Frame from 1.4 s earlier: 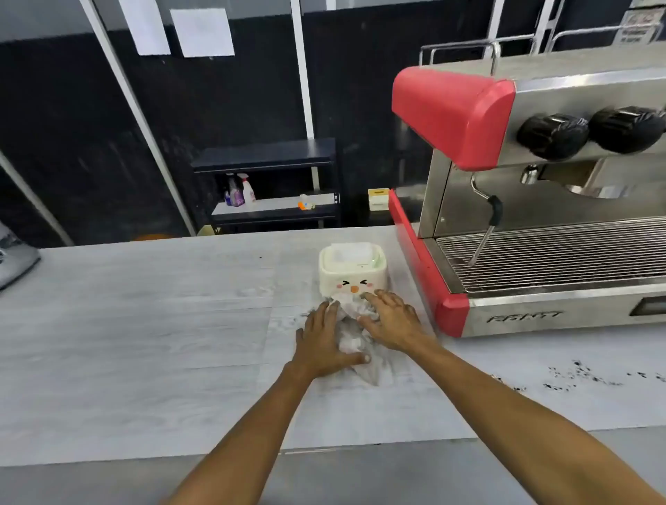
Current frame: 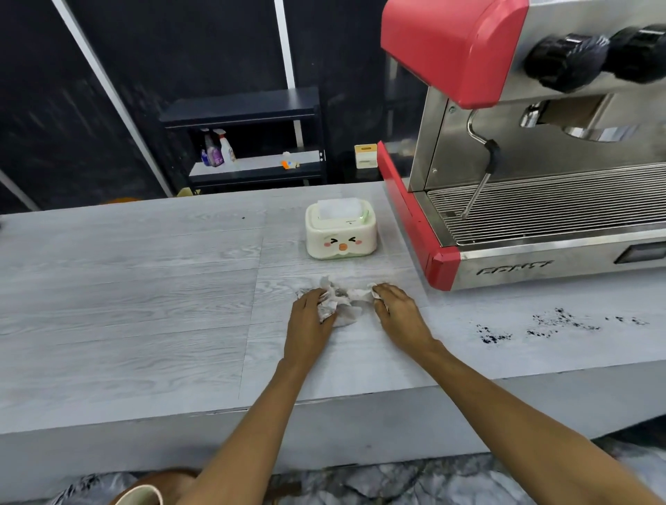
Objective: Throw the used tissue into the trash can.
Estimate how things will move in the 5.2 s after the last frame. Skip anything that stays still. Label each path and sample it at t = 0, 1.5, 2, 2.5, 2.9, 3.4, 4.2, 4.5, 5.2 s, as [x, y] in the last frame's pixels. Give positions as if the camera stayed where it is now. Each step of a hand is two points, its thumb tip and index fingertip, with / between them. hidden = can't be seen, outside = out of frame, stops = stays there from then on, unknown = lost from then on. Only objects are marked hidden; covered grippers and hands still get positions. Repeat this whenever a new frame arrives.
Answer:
crumpled used tissue wad: [344, 301] [515, 357] [641, 386] outside outside outside outside outside outside
left hand: [334, 311]/[324, 292] [500, 370]/[491, 340] [637, 401]/[625, 367] outside outside outside outside outside outside
right hand: [380, 300]/[375, 287] [578, 374]/[573, 355] outside outside outside outside outside outside outside

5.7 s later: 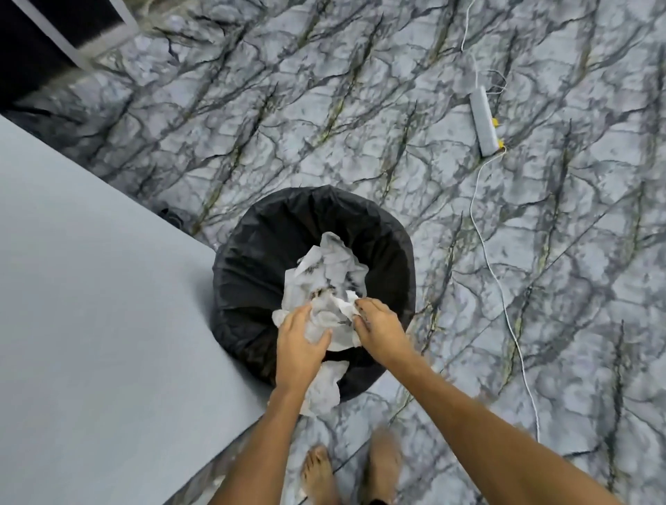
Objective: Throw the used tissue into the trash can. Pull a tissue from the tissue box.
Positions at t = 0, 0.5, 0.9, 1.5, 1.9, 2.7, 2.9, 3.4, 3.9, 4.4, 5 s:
loose piece of used tissue: [325, 386] [325, 386] [325, 386] [325, 392] [332, 373] [350, 290] hidden hidden hidden hidden hidden
left hand: [329, 331]/[313, 310] [320, 341]/[304, 322] [322, 383]/[310, 355] [308, 395]/[296, 370] [306, 391]/[298, 372] [305, 340]/[295, 321] [303, 344]/[293, 324] [303, 375]/[290, 346] [257, 504]/[233, 409] unknown
right hand: [356, 316]/[358, 301] [340, 340]/[347, 314] [330, 405]/[340, 367] [339, 386]/[336, 379] [352, 358]/[349, 350] [350, 312]/[361, 290] [345, 321]/[360, 297] [347, 361]/[365, 321] outside/[369, 411] unknown

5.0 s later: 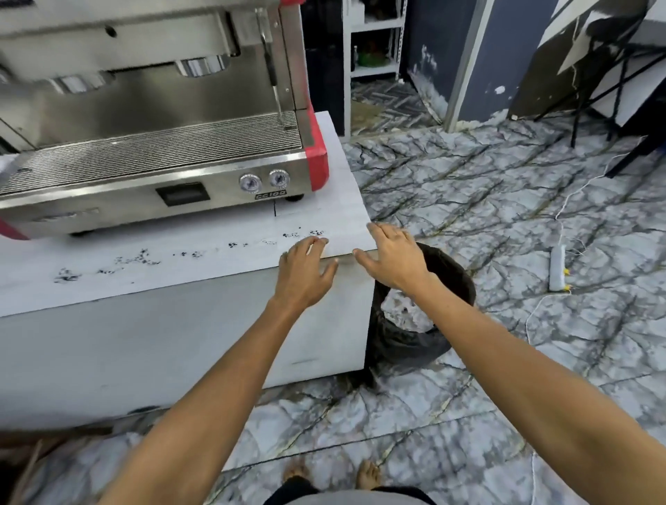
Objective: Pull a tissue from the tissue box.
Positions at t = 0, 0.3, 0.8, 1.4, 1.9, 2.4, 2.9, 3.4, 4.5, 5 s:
left hand: [333, 261]/[324, 242] [261, 265]/[251, 250] [130, 289]/[123, 277] [26, 306]/[19, 298] outside outside outside outside outside outside
right hand: [357, 250]/[372, 225] [292, 257]/[306, 228] [166, 276]/[183, 245] [57, 292]/[75, 262] [4, 280]/[22, 253] outside outside outside outside outside

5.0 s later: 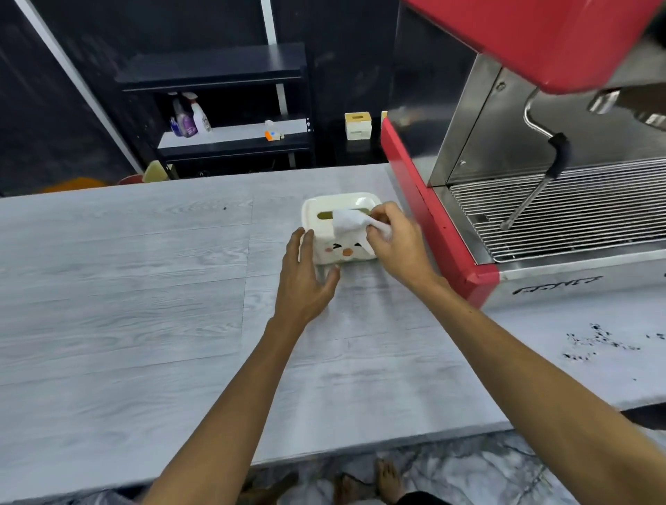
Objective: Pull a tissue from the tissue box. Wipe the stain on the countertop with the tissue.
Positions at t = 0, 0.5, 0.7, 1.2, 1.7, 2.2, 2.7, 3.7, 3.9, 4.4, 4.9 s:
flat white tissue: [354, 223] [436, 333] [475, 348] [517, 370] [502, 365] [525, 362] [560, 357] [510, 346] [527, 346] [551, 350] [574, 349]
left hand: [338, 266]/[310, 233] [390, 352]/[378, 314] [426, 369]/[416, 329] [475, 381]/[452, 348] [466, 371]/[448, 339] [475, 372]/[450, 338] [498, 371]/[473, 336] [483, 361]/[460, 334] [491, 362]/[464, 333] [511, 361]/[483, 334] [509, 362]/[482, 335]
right hand: [373, 226]/[373, 219] [448, 339]/[450, 327] [486, 361]/[489, 348] [522, 380]/[553, 355] [486, 375]/[482, 352] [515, 375]/[504, 350] [553, 372]/[537, 348] [504, 360]/[492, 339] [517, 358]/[507, 338] [547, 371]/[533, 342] [574, 377]/[556, 344]

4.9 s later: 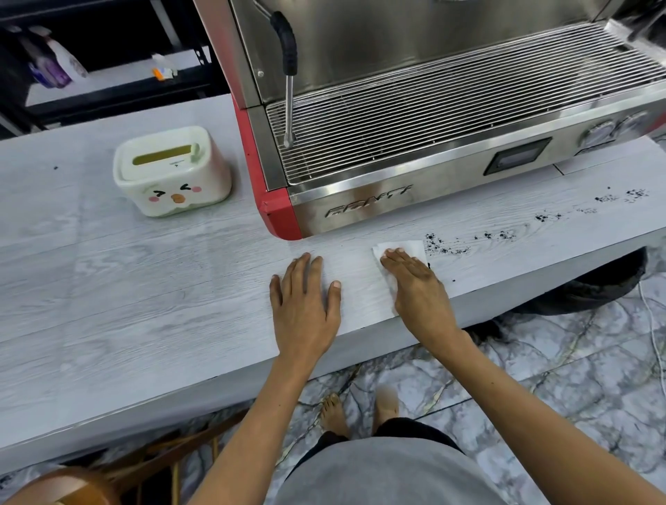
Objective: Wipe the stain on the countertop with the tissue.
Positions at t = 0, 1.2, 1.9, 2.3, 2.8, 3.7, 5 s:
flat white tissue: [401, 261] [393, 267] [426, 254] [437, 252] [398, 259] [431, 247] [427, 251]
left hand: [332, 284]/[316, 262] [344, 278]/[326, 257] [363, 278]/[349, 256] [362, 279]/[349, 256] [364, 279]/[351, 256] [393, 269]/[375, 249] [387, 265]/[371, 245]
right hand: [405, 287]/[388, 258] [394, 288]/[384, 267] [428, 271]/[416, 253] [442, 261]/[429, 248] [397, 280]/[390, 261] [429, 264]/[423, 246] [410, 261]/[406, 244]

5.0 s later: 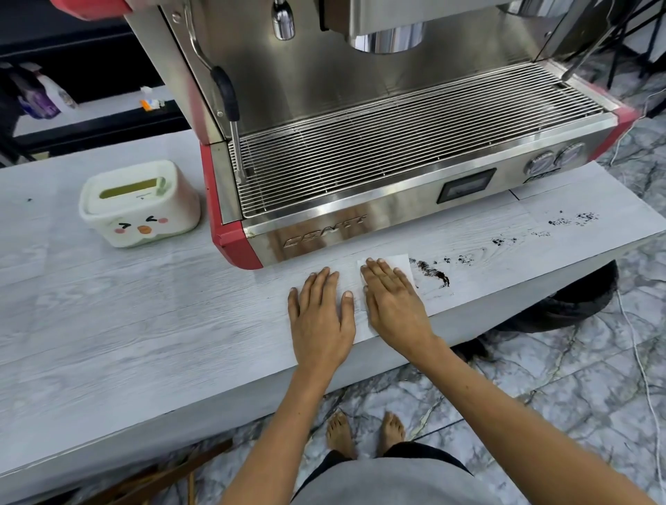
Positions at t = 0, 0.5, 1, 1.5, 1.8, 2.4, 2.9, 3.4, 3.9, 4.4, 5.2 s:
flat white tissue: [387, 277] [401, 269] [426, 267] [446, 262] [404, 275] [410, 279] [438, 269] [459, 261] [469, 255] [427, 268] [444, 254]
left hand: [345, 293]/[333, 272] [349, 295]/[336, 275] [370, 289]/[355, 270] [371, 290]/[357, 271] [364, 285]/[353, 269] [369, 288]/[356, 271] [398, 288]/[380, 266] [406, 279]/[386, 260] [402, 279]/[386, 261] [397, 274]/[383, 258] [404, 274]/[386, 258]
right hand: [370, 288]/[368, 270] [393, 281]/[388, 254] [420, 279]/[411, 258] [445, 269]/[432, 253] [409, 284]/[392, 269] [409, 301]/[402, 277] [439, 287]/[429, 267] [461, 278]/[449, 259] [476, 270]/[458, 256] [428, 284]/[417, 263] [441, 266]/[434, 249]

